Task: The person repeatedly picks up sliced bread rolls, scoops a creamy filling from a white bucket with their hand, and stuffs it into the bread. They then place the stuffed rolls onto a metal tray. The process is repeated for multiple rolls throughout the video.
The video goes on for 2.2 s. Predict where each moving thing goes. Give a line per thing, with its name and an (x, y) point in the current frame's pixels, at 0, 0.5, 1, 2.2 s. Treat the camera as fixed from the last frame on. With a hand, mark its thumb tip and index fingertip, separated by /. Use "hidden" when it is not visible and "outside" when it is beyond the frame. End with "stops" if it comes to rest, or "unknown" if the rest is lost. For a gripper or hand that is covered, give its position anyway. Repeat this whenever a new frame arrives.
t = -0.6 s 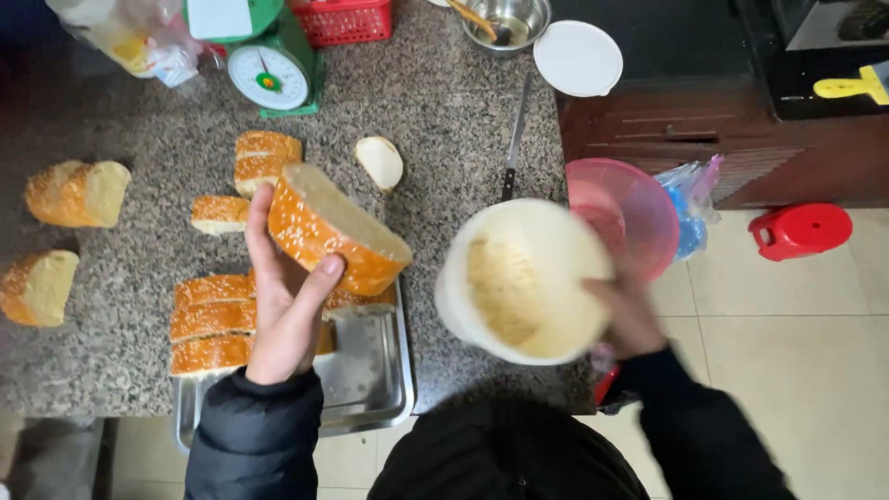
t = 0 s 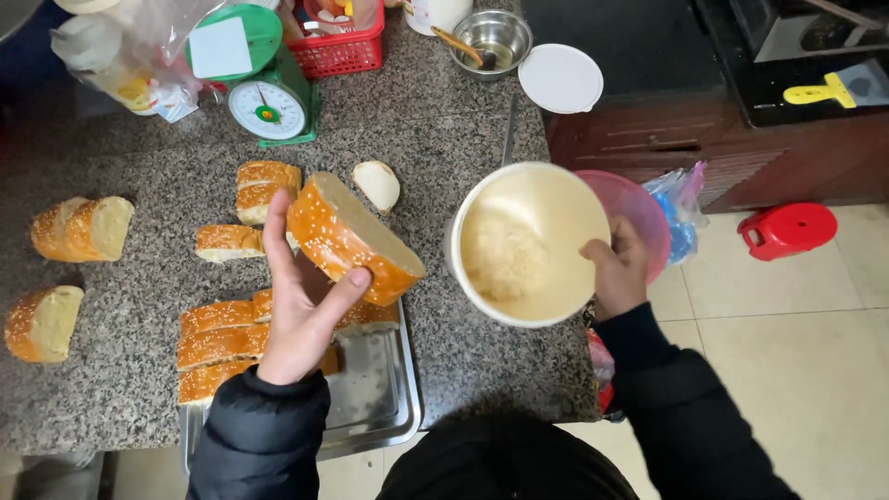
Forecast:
sesame bread slice: (353, 240) (476, 265) (492, 269) (462, 279)
white bucket of creamy filling: (528, 244) (500, 293) (490, 288) (490, 288)
left hand: (368, 273)/(287, 188) (488, 318)/(485, 213) (506, 286)/(515, 269) (435, 310)/(439, 226)
right hand: (584, 254)/(595, 242) (550, 276)/(556, 274) (588, 272)/(572, 291) (530, 278)/(526, 261)

